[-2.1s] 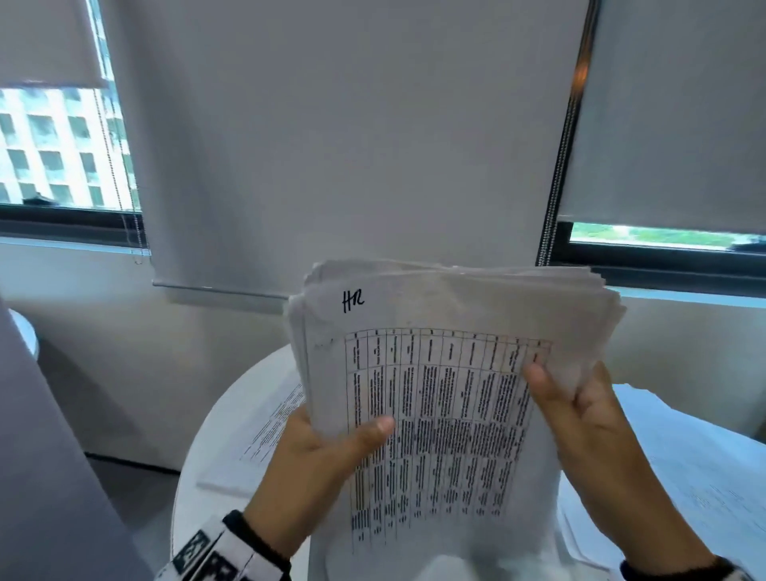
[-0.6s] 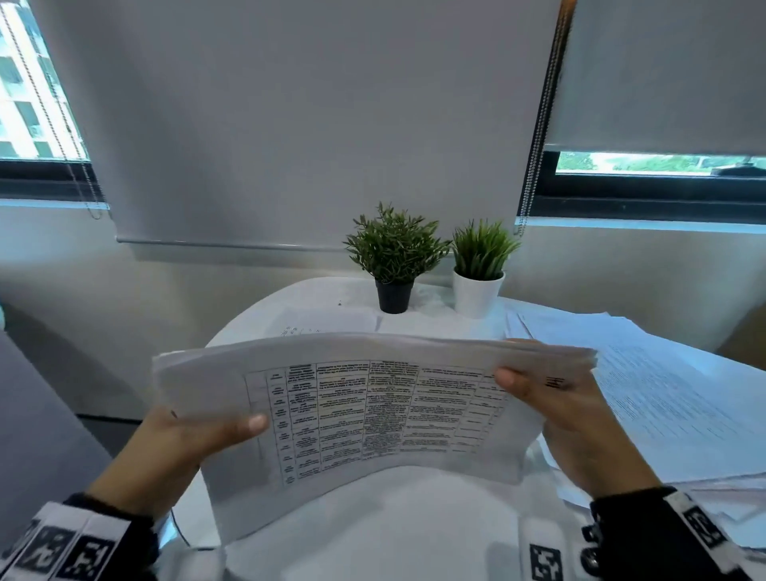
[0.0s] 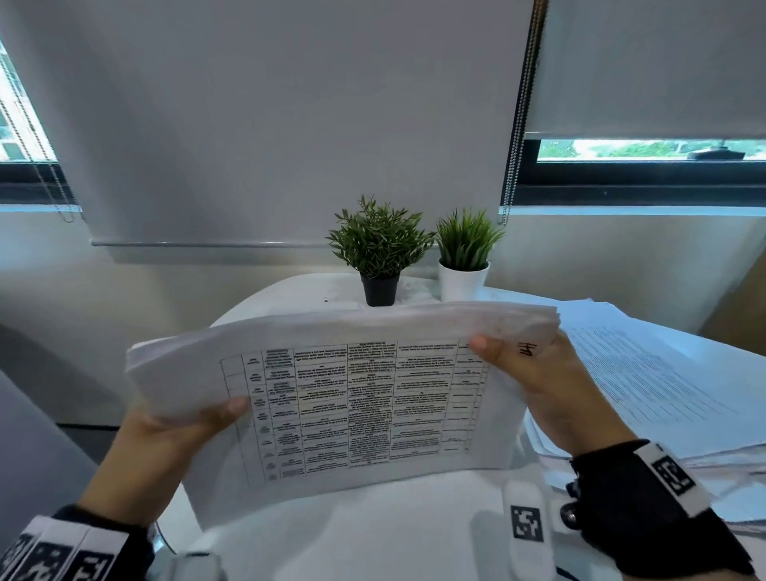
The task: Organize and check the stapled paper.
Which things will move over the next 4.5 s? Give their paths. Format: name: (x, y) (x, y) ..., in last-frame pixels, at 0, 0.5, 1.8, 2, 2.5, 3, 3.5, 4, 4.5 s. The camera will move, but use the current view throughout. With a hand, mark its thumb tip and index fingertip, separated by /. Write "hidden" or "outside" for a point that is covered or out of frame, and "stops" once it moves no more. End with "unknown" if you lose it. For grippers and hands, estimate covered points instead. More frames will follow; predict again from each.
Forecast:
paper stack marked HR: (357, 404) (360, 403) (398, 373) (381, 375) (367, 347) (365, 336) (303, 382) (325, 438) (315, 447)
blue stapler: hidden hidden hidden hidden hidden hidden (447, 354) (429, 310) (382, 194)
left hand: (251, 411)/(241, 373) (240, 423)/(245, 377) (300, 329)/(221, 222) (380, 301)/(364, 250) (286, 285)/(300, 291) (305, 312)/(312, 308) (242, 381)/(253, 389) (261, 451)/(267, 452) (257, 455)/(275, 455)
right hand: (477, 339)/(467, 327) (481, 351)/(475, 332) (435, 278)/(441, 275) (389, 268)/(414, 268) (450, 269)/(447, 247) (425, 281)/(419, 270) (425, 333)/(442, 314) (414, 321)/(436, 317) (373, 134)/(375, 148)

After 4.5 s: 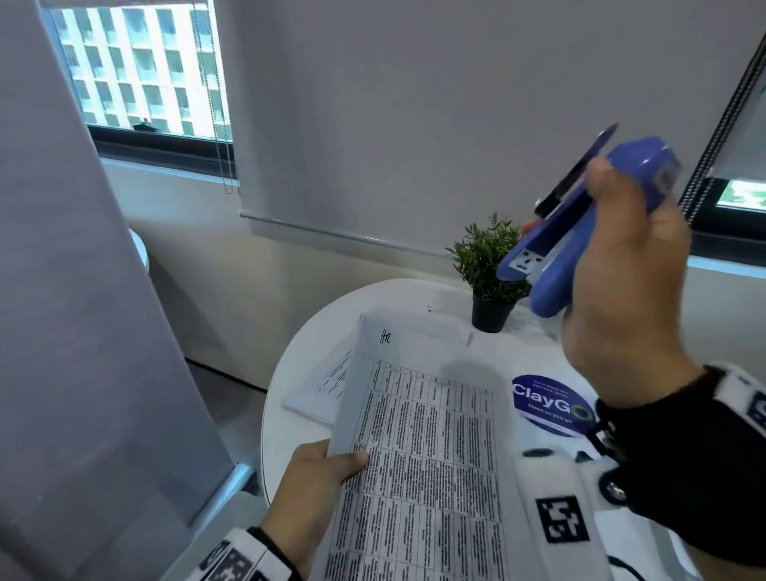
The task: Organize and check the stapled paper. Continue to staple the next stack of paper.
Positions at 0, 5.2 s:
paper stack marked HR: (419, 467) (381, 365)
blue stapler: (586, 228) outside
left hand: (363, 455)/(379, 461) (619, 398)/(626, 373)
right hand: (601, 160)/(594, 176) outside

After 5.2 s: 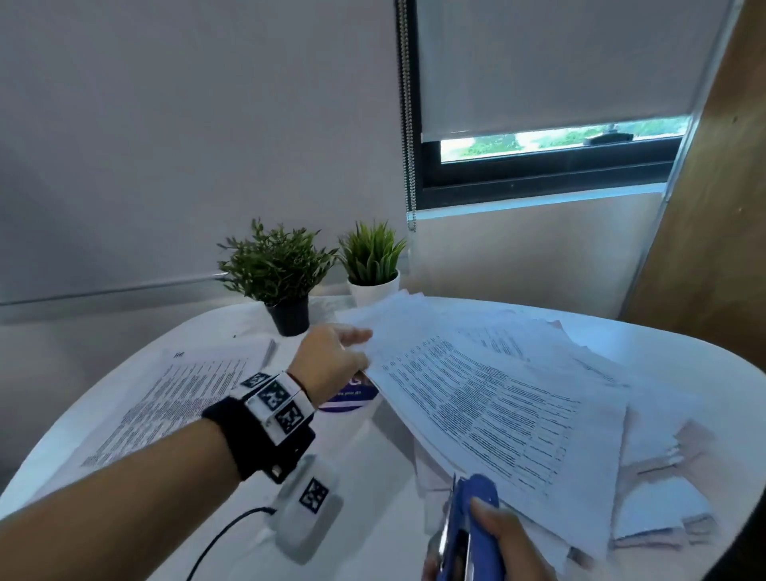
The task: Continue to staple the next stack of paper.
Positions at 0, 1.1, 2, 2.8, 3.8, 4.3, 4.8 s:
blue stapler: (469, 533) (304, 532) (285, 530) (268, 542) (263, 545) (285, 545) (295, 548)
paper stack with printed tables: (497, 413) outside stops
left hand: (360, 361)/(366, 335) outside outside/(261, 508) outside/(267, 508) outside/(261, 506) outside/(260, 506) outside/(265, 510)
right hand: (452, 515)/(446, 529) (294, 555)/(315, 534) (281, 560)/(271, 532) outside/(267, 535) (251, 575)/(267, 541) (254, 574)/(286, 541) (253, 569)/(269, 567)

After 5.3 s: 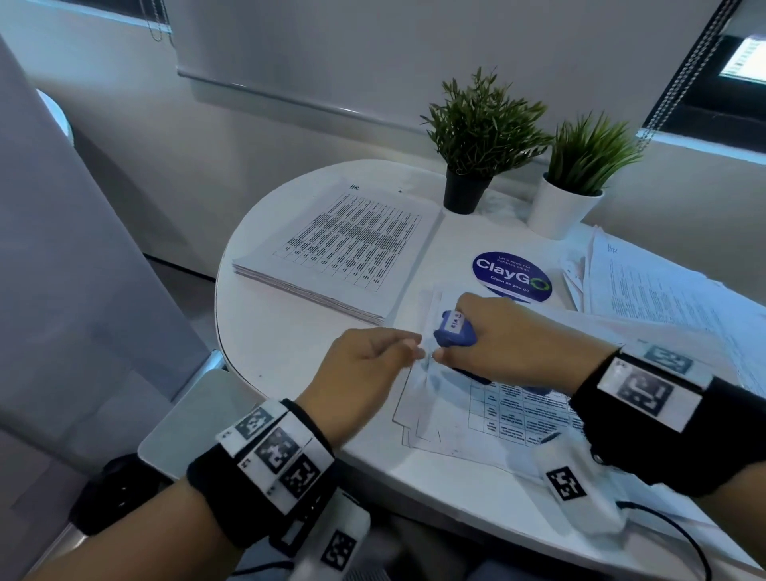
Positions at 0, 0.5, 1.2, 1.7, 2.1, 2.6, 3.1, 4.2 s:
blue stapler: (464, 338) (425, 330) (451, 362) hidden hidden hidden hidden (473, 419)
left hand: (425, 346)/(432, 344) (397, 351)/(411, 356) (370, 358)/(380, 353) unknown
right hand: (433, 351)/(467, 338) (391, 345)/(426, 323) (405, 348)/(434, 345) unknown

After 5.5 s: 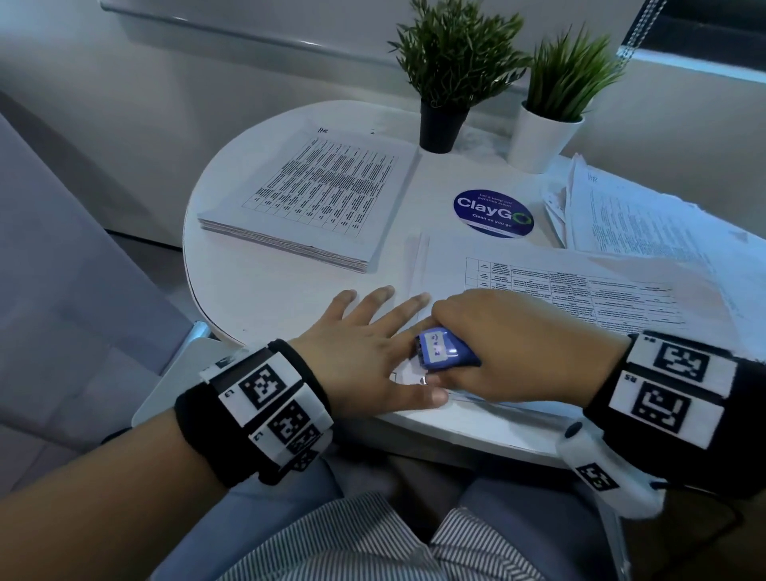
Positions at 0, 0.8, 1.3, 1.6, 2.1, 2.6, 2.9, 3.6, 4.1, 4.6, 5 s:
blue stapler: (449, 351) (439, 344) (443, 349) (445, 352) (440, 361) (433, 353) (447, 311) (448, 305) (441, 314) hidden hidden
left hand: (443, 398)/(451, 320) (452, 399)/(449, 319) (452, 393)/(450, 315) (415, 398)/(447, 314) (440, 437)/(448, 313) (440, 434)/(451, 324) (442, 361)/(440, 333) (410, 333)/(408, 333) (366, 313)/(365, 324) unknown
right hand: (426, 375)/(447, 340) (425, 373)/(445, 355) (429, 377)/(439, 366) (423, 379)/(428, 347) (421, 389)/(429, 352) (403, 378)/(421, 345) (414, 331)/(449, 321) (440, 321)/(453, 311) (441, 333)/(462, 322) unknown

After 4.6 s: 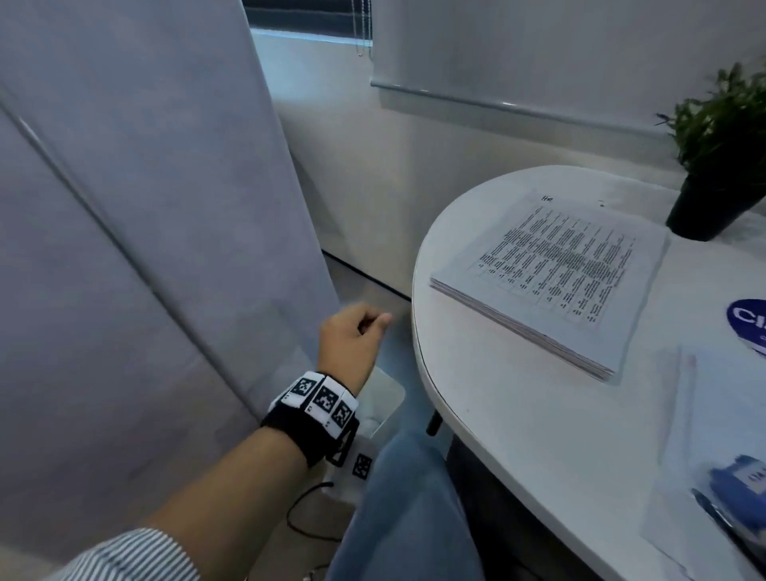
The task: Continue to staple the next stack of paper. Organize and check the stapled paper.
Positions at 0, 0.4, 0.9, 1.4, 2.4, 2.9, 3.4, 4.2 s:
paper stack with printed tables: (718, 443) (718, 443) (718, 443) (718, 443) (718, 443) (718, 443) outside outside

